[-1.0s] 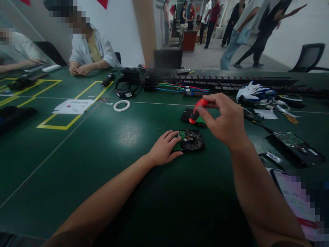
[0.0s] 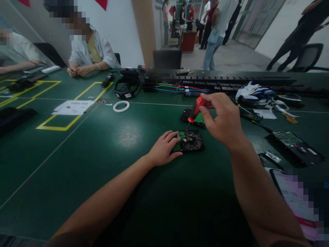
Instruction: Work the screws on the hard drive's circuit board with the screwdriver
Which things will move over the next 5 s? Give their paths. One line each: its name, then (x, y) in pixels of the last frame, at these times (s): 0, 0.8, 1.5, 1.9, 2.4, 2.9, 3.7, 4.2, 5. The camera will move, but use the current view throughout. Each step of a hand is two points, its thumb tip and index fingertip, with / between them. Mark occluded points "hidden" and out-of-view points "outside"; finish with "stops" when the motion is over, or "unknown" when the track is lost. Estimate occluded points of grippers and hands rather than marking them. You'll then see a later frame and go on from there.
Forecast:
right hand: (201, 109)/(199, 100) (201, 107)/(203, 101) (200, 108)/(200, 100) (201, 108)/(200, 101) (200, 107)/(201, 103) (202, 105)/(200, 101) (200, 101)/(189, 109) (199, 103)/(196, 109) (199, 103)/(197, 106)

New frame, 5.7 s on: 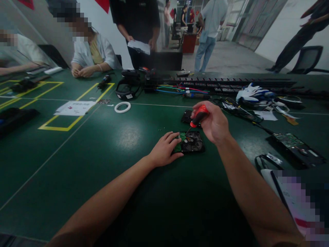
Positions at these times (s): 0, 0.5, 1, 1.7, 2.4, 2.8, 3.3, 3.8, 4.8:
right hand: (208, 100)/(197, 108) (208, 100)/(192, 111) (202, 105)/(196, 113) (206, 102)/(201, 108) (204, 103)/(201, 108) (205, 102)/(200, 110) (205, 102)/(196, 106) (211, 99)/(198, 107) (196, 106)/(203, 100)

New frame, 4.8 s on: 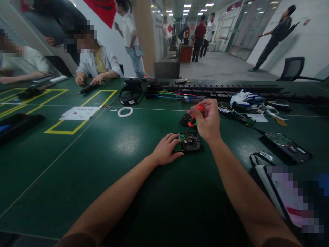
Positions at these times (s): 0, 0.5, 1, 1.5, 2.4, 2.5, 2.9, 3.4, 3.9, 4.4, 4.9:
red and black screwdriver: (194, 119) (193, 120) (194, 121) (195, 121) (200, 123) (198, 123) stops
right hand: (193, 108)/(199, 103) (194, 118)/(195, 103) (197, 121)/(196, 109) (197, 120)/(198, 108) (199, 117)/(200, 110) (199, 118)/(199, 109) (200, 118)/(198, 107) (199, 119)/(200, 109) (199, 119)/(201, 109) (198, 119)/(199, 107) (200, 120)/(198, 106)

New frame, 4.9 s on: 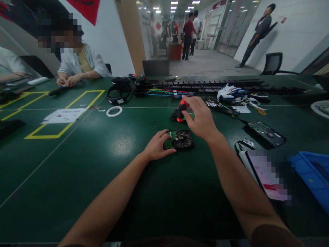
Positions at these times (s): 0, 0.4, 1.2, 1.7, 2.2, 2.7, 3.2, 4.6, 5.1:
left hand: (175, 152)/(172, 138) (175, 150)/(172, 137) (175, 151)/(172, 137) (175, 151)/(172, 137) (175, 150)/(172, 135) (175, 148)/(171, 133) (165, 136)/(166, 131) (165, 137)/(166, 134) (166, 137)/(166, 134)

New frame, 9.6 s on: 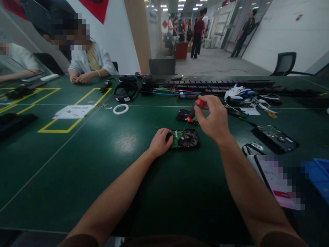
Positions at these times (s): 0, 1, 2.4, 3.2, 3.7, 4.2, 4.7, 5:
left hand: (172, 136)/(172, 133) (172, 136)/(172, 133) (172, 136)/(172, 133) (172, 136)/(172, 133) (169, 133)/(167, 135) (172, 135)/(168, 142) stops

